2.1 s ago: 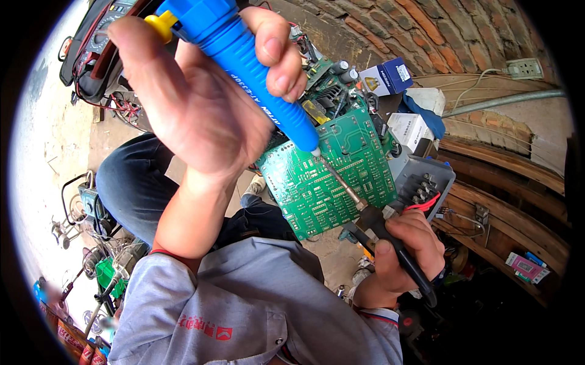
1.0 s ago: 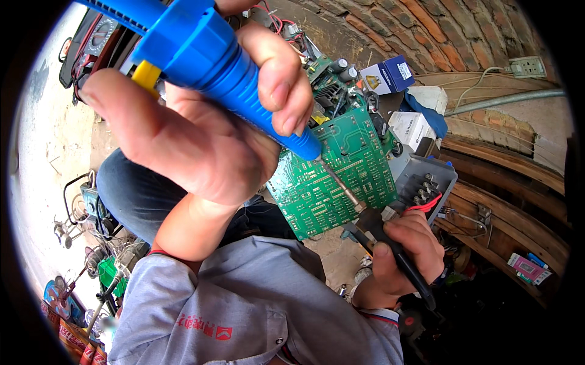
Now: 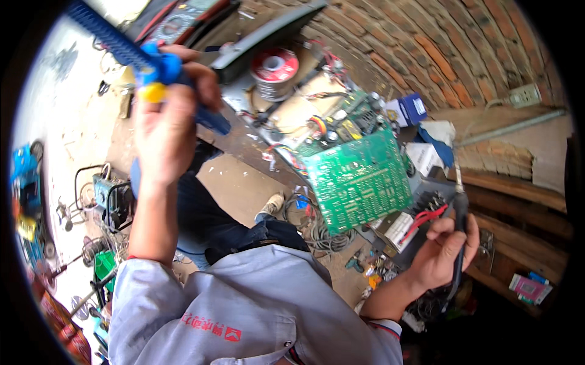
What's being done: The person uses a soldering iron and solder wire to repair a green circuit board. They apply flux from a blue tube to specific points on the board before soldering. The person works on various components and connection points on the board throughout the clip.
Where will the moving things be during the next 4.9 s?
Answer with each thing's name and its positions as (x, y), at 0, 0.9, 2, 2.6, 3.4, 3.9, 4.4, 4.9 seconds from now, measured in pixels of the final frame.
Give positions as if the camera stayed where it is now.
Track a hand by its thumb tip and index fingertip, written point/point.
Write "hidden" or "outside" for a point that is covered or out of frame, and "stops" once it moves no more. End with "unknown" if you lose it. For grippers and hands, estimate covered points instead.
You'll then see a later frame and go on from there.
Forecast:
blue desoldering pump: (165, 75) (231, 153) (252, 149) (244, 148) (242, 153) (253, 154) (242, 169) (230, 151)
black-handled soldering iron: (461, 206) (228, 88) (301, 179) (316, 191) (321, 191) (341, 197) (312, 138) (342, 148)
left hand: (177, 99)/(193, 55) (262, 160)/(251, 149) (269, 142)/(257, 134) (192, 94)/(205, 95) (219, 96)/(223, 102) (209, 128)/(204, 117) (282, 165)/(274, 153) (259, 153)/(256, 140)
right hand: (461, 241)/(471, 215) (218, 140)/(233, 105) (282, 208)/(278, 198) (299, 220)/(296, 219) (307, 221)/(299, 219) (322, 226)/(319, 228) (268, 212)/(292, 180) (326, 222)/(325, 194)

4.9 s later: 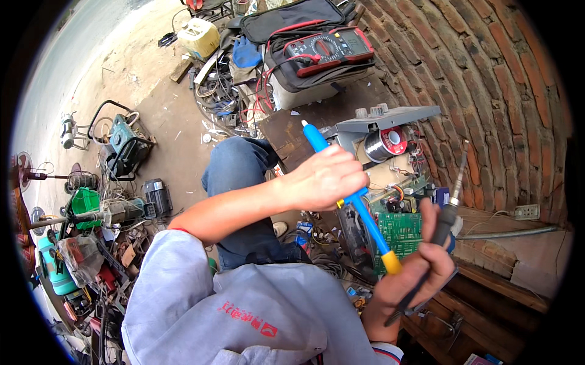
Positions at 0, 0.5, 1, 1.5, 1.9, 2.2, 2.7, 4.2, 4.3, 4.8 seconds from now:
blue desoldering pump: (349, 189) (386, 172) (422, 173) (420, 172) (421, 174) (421, 175) (425, 178) (434, 176) (424, 150) (376, 212)
black-handled soldering iron: (445, 222) (446, 286) (425, 278) (423, 277) (422, 277) (422, 277) (422, 276) (427, 282) (435, 286) (493, 259)
left hand: (350, 196)/(359, 187) (393, 186)/(404, 104) (409, 144)/(440, 150) (404, 149)/(432, 155) (404, 153)/(433, 158) (402, 154)/(434, 159) (408, 158)/(437, 162) (428, 165)/(451, 156) (429, 133)/(445, 124) (379, 216)/(373, 201)
right hand: (425, 256)/(424, 242) (446, 304)/(450, 287) (425, 287)/(433, 278) (418, 288)/(431, 274) (417, 288)/(430, 275) (417, 287)/(430, 275) (417, 287)/(430, 274) (426, 291)/(435, 279) (436, 297)/(441, 283) (491, 313)/(492, 267)

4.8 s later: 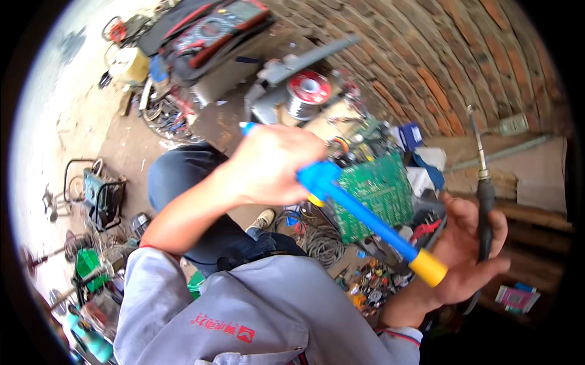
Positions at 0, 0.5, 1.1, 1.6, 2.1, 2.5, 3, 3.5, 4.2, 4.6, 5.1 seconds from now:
blue desoldering pump: (313, 177) (280, 169) (280, 139) (343, 97) (335, 111) (334, 112) (330, 111) (339, 111) (345, 113) (339, 114) (332, 114)
black-handled soldering iron: (485, 196) (336, 128) (461, 227) (408, 244) (403, 237) (404, 237) (404, 237) (404, 235) (403, 235) (401, 235) (389, 247)
left hand: (319, 181)/(304, 166) (293, 181)/(284, 171) (302, 155)/(285, 141) (278, 47)/(371, 67) (275, 85)/(352, 87) (276, 86)/(351, 88) (270, 86)/(347, 88) (279, 85)/(356, 86) (286, 86)/(362, 90) (281, 88)/(355, 89) (274, 89)/(347, 89)
right hand: (500, 267)/(486, 207) (339, 176)/(341, 146) (474, 262)/(471, 213) (408, 253)/(418, 243) (397, 251)/(413, 234) (399, 251)/(414, 235) (401, 251)/(415, 235) (399, 249)/(415, 234) (398, 246)/(415, 232) (397, 246)/(414, 232) (380, 260)/(399, 247)

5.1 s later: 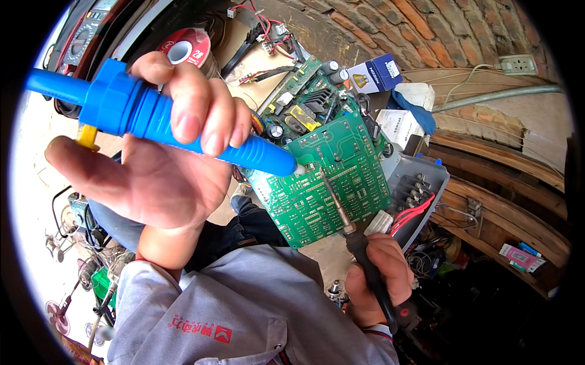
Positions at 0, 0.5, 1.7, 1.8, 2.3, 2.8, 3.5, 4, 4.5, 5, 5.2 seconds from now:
blue desoldering pump: (151, 113) (145, 110) (144, 116) (145, 117) (150, 118) (150, 117) (150, 124) (150, 130) (166, 257) (186, 272) (187, 271)
black-handled soldering iron: (358, 246) (372, 244) (391, 214) (391, 213) (390, 213) (391, 213) (389, 214) (388, 213) (384, 211) stops
left hand: (44, 159)/(163, 49) (45, 157)/(164, 50) (49, 162)/(159, 59) stops
right hand: (348, 263)/(372, 247) (368, 264)/(387, 241) (395, 231)/(404, 204) (395, 231)/(404, 204) (395, 231)/(404, 204) (394, 231)/(405, 204) (392, 231)/(404, 205) (391, 228)/(401, 204) (387, 221)/(397, 202) stops

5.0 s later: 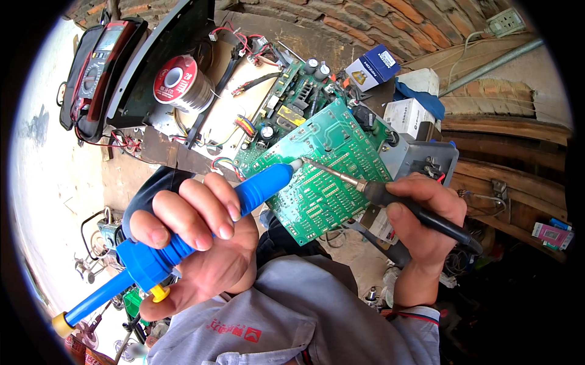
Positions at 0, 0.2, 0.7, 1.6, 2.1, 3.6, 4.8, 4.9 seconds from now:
blue desoldering pump: (174, 248) (175, 247) (180, 250) (189, 251) (78, 227) (195, 217) (133, 142) (133, 140)
black-handled soldering iron: (382, 195) (381, 195) (381, 195) (381, 196) (442, 205) (205, 210) (387, 204) (387, 204)
left hand: (153, 328)/(160, 241) (153, 329)/(164, 240) (159, 334)/(165, 244) (163, 331)/(178, 248) (47, 282)/(49, 232) (224, 210)/(210, 202) (64, 184)/(137, 99) (64, 182)/(141, 98)
right hand: (388, 206)/(394, 186) (386, 205)/(394, 185) (386, 206)/(393, 185) (387, 208)/(395, 186) (455, 231)/(458, 197) (200, 271)/(210, 239) (395, 226)/(406, 196) (394, 228)/(406, 197)

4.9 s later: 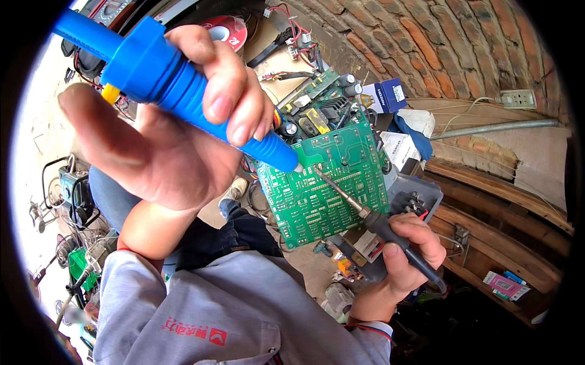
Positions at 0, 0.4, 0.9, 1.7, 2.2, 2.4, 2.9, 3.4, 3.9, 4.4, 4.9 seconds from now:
blue desoldering pump: (176, 85) (180, 82) (181, 81) (184, 79) (186, 79) (182, 75) (189, 74) (198, 74) (208, 73) (203, 76) (210, 152)
left hand: (51, 111)/(208, 36) (60, 149)/(202, 50) unknown

